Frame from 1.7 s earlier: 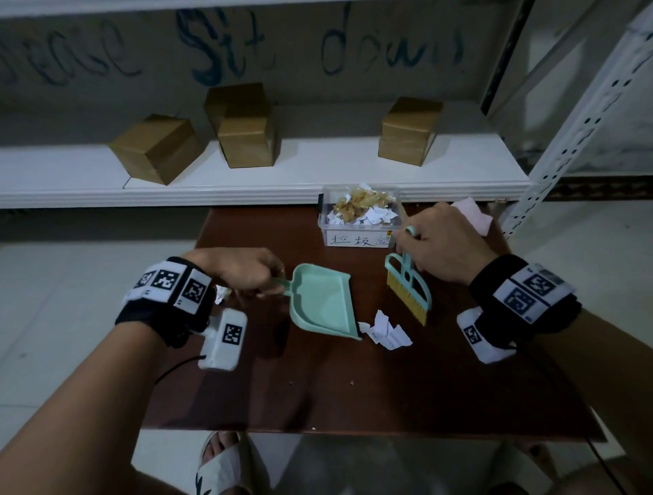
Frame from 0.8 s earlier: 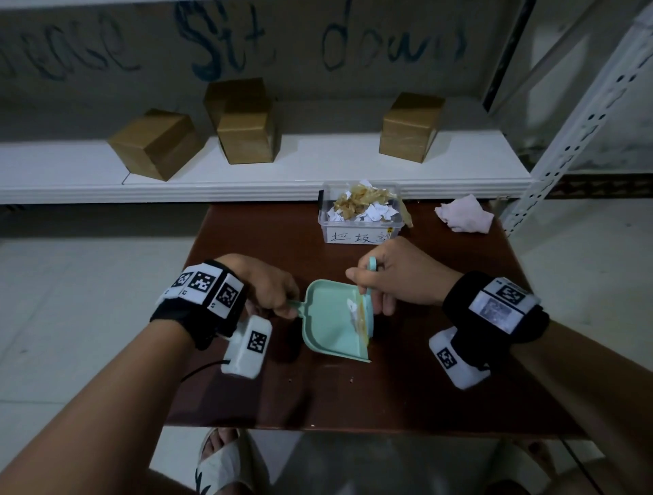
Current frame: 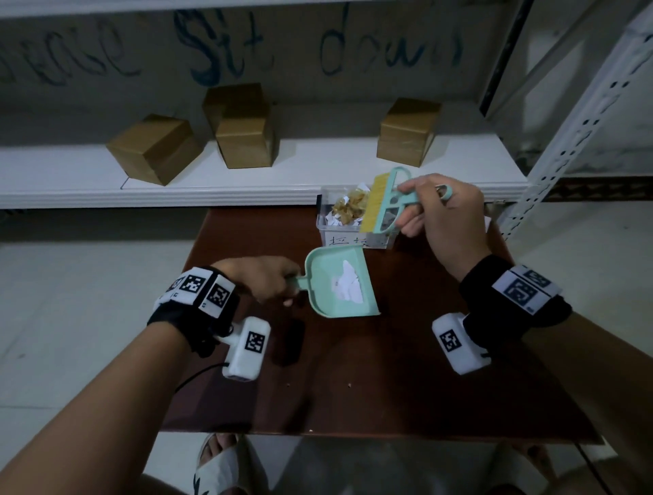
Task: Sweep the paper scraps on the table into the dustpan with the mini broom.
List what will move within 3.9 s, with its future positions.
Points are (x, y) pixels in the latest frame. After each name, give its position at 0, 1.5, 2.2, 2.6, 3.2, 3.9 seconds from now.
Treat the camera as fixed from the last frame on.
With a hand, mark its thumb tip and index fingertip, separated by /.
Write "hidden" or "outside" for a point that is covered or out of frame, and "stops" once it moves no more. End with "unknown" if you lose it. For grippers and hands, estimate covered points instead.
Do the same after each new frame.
mint green dustpan: (338, 282) (323, 210) (275, 180) (249, 171) (185, 162) (240, 181)
mini broom with yellow bristles: (391, 201) (386, 156) (378, 163) (325, 239) (217, 271) (298, 292)
pile of white paper scraps: (347, 284) (359, 196) stops
clump of white and brown scraps: (212, 285) (212, 285) (212, 285) (212, 285) (248, 296) (287, 309)
left hand: (287, 291)/(294, 295) (304, 220)/(301, 237) (246, 186)/(248, 201) (211, 179)/(219, 196) (148, 171)/(166, 186) (209, 184)/(217, 207)
right hand: (419, 180)/(401, 190) (422, 163)/(408, 158) (421, 161)/(404, 159) (370, 219)/(353, 228) (241, 248)/(230, 264) (326, 266)/(325, 279)

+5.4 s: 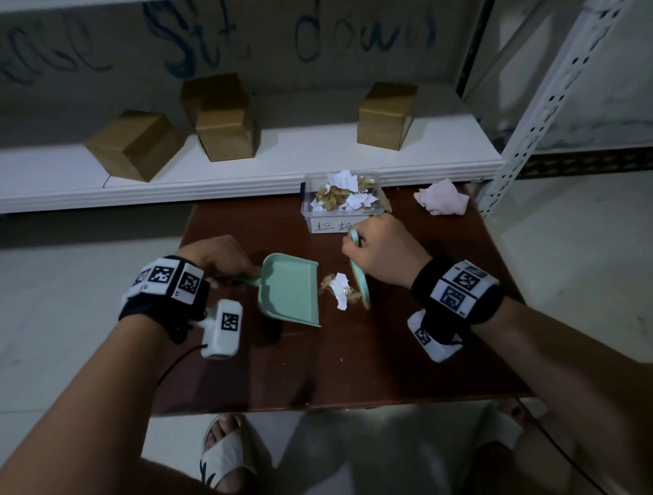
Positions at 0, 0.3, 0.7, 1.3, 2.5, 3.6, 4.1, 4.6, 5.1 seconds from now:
mint green dustpan: (289, 290) (312, 287) (321, 260) (328, 193) (301, 202) (282, 191) (273, 178) (267, 170) (265, 170)
mini broom with yellow bristles: (359, 274) (344, 267) (356, 237) (390, 125) (331, 155) (314, 173) (348, 133) (337, 174) (330, 201)
clump of white and brown scraps: (340, 291) (329, 276) (325, 255) (327, 186) (331, 193) hidden (336, 184) hidden hidden
left hand: (254, 272)/(247, 273) (287, 272)/(273, 285) (291, 257)/(285, 275) (289, 198)/(297, 212) (269, 196)/(269, 218) (250, 193)/(258, 202) (235, 185)/(245, 191) (230, 180)/(239, 185) (228, 179)/(237, 185)
right hand: (348, 240)/(375, 249) (344, 234)/(366, 250) (375, 193)/(372, 213) (437, 116)/(417, 121) (373, 150)/(360, 146) (352, 179)/(342, 165) (393, 140)/(380, 131) (362, 186)/(353, 170) (348, 202)/(343, 195)

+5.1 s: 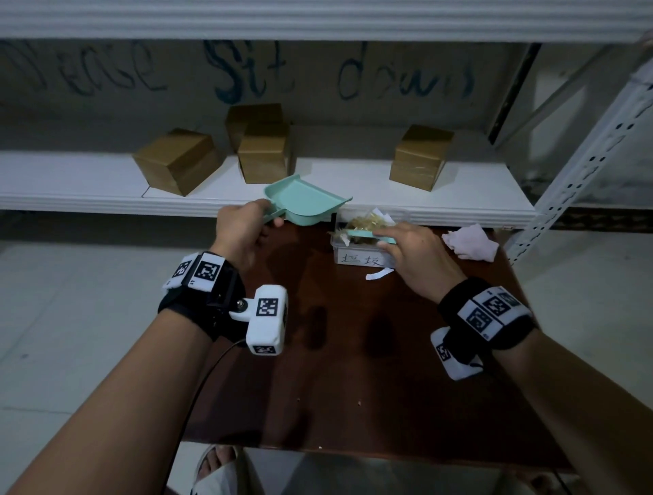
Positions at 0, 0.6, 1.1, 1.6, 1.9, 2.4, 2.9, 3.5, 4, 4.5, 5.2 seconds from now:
mint green dustpan: (304, 200) (298, 199) (312, 202) (322, 219) (321, 267) (320, 326) (353, 333) (346, 330) (353, 267) (353, 241) (340, 237)
mini broom with yellow bristles: (363, 236) (380, 245) (373, 272) (391, 290) (426, 304) (410, 314) (383, 314) (397, 291) (424, 188) (395, 197) (401, 184)
white paper strip: (380, 274) (380, 274) (380, 274) (380, 274) (380, 274) (380, 274) (391, 351) (371, 337) (378, 256) (364, 227) hidden
left hand: (268, 205)/(275, 211) (263, 203)/(270, 211) (275, 203)/(281, 211) (283, 210)/(285, 224) (290, 246)/(270, 264) (301, 300)/(285, 314) (321, 325)/(316, 331) (308, 323)/(308, 323) (303, 271)/(312, 279) (316, 245)/(318, 253) (310, 234)/(312, 248)
right hand: (382, 239)/(377, 231) (410, 230)/(399, 231) (383, 272)/(376, 265) (397, 261)/(404, 276) (418, 266)/(443, 280) (394, 276)/(416, 290) (375, 272)/(391, 294) (401, 250)/(414, 274) (467, 186)/(449, 185) (440, 194)/(424, 192) (437, 194)/(425, 181)

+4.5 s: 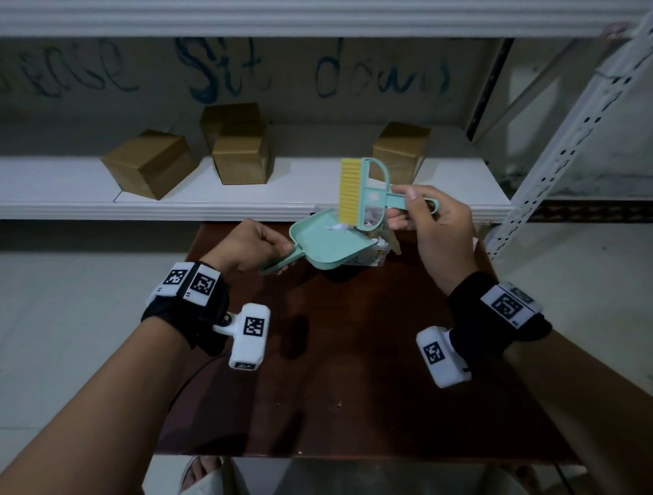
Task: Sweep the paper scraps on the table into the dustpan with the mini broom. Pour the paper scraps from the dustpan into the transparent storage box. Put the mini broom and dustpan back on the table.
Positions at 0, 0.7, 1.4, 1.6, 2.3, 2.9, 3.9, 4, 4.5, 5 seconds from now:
mint green dustpan: (329, 241) (316, 238) (349, 244) (351, 248) (359, 253) (353, 265) (353, 259) (352, 256) (304, 208) (249, 230)
mini broom with yellow bristles: (367, 195) (373, 182) (346, 229) (359, 241) (340, 263) (338, 269) (344, 252) (347, 246) (302, 207) (250, 229)
left hand: (291, 246)/(294, 254) (285, 236)/(287, 250) (315, 236)/(322, 247) (319, 246)/(328, 250) (329, 253)/(343, 258) (329, 273)/(337, 270) (329, 262)/(335, 262) (325, 264)/(332, 260) (243, 230)/(263, 221) (192, 248)/(205, 240)
right hand: (412, 191)/(397, 189) (409, 191)/(397, 179) (354, 247)/(362, 224) (349, 261)/(364, 237) (342, 275)/(357, 268) (333, 280)/(352, 267) (349, 264)/(351, 263) (348, 264)/(348, 263) (377, 241)/(363, 230) (374, 239)/(358, 231)

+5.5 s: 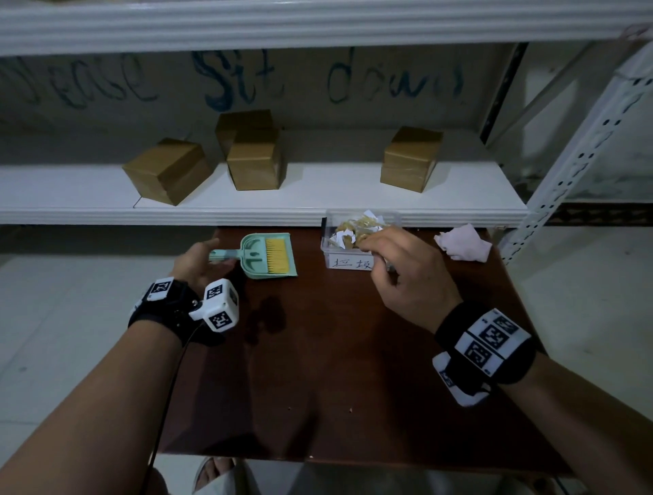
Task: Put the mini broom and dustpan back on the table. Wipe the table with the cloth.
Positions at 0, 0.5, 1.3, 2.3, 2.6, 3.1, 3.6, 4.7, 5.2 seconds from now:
mint green dustpan: (264, 255) (268, 252) (248, 244) (259, 248) stops
mini broom with yellow bristles: (265, 255) (272, 253) (251, 242) (262, 249) stops
pale pink cloth: (463, 243) (463, 243) (456, 238) (478, 244) (485, 255) (502, 294) (518, 338) (553, 462) (551, 477)
left hand: (219, 242)/(221, 254) (276, 254)/(273, 257) (295, 238)/(285, 225) (327, 244)/(317, 231) (325, 240)/(320, 230) (355, 246)/(344, 236) (335, 267)/(327, 259) (347, 301)/(344, 293) (369, 293)/(366, 288)
right hand: (383, 255)/(368, 245) (380, 266)/(366, 257) (454, 263)/(453, 249) (471, 273)/(471, 251) (478, 285)/(475, 259) (496, 323)/(489, 293) (510, 363)/(500, 328) (538, 441)/(518, 409) (523, 454)/(564, 492)

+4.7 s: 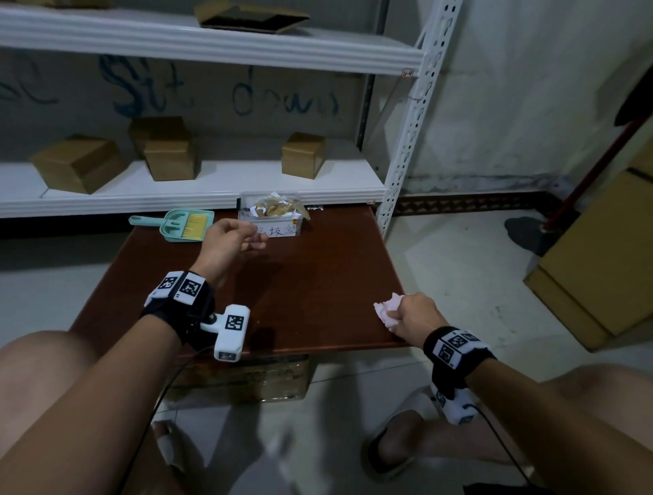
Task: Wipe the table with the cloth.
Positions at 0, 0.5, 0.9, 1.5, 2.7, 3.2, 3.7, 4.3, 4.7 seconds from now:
pale pink cloth: (390, 310) (390, 319) (386, 318) (366, 291) (346, 226) (338, 212) (338, 212) (327, 226) (324, 248)
left hand: (254, 228)/(252, 226) (269, 220)/(267, 219) (283, 216)/(280, 213) (266, 211)/(263, 209) (236, 184)/(235, 184) (236, 184)/(234, 184) (245, 184)/(243, 186) (242, 186)/(240, 186) (245, 190)/(243, 189)
right hand: (386, 309)/(378, 299) (380, 319)/(402, 335) (386, 323)/(390, 338) (371, 305)/(352, 295) (351, 233)/(348, 227) (341, 220)/(343, 212) (339, 225)/(341, 211) (330, 238)/(328, 224) (323, 261)/(331, 259)

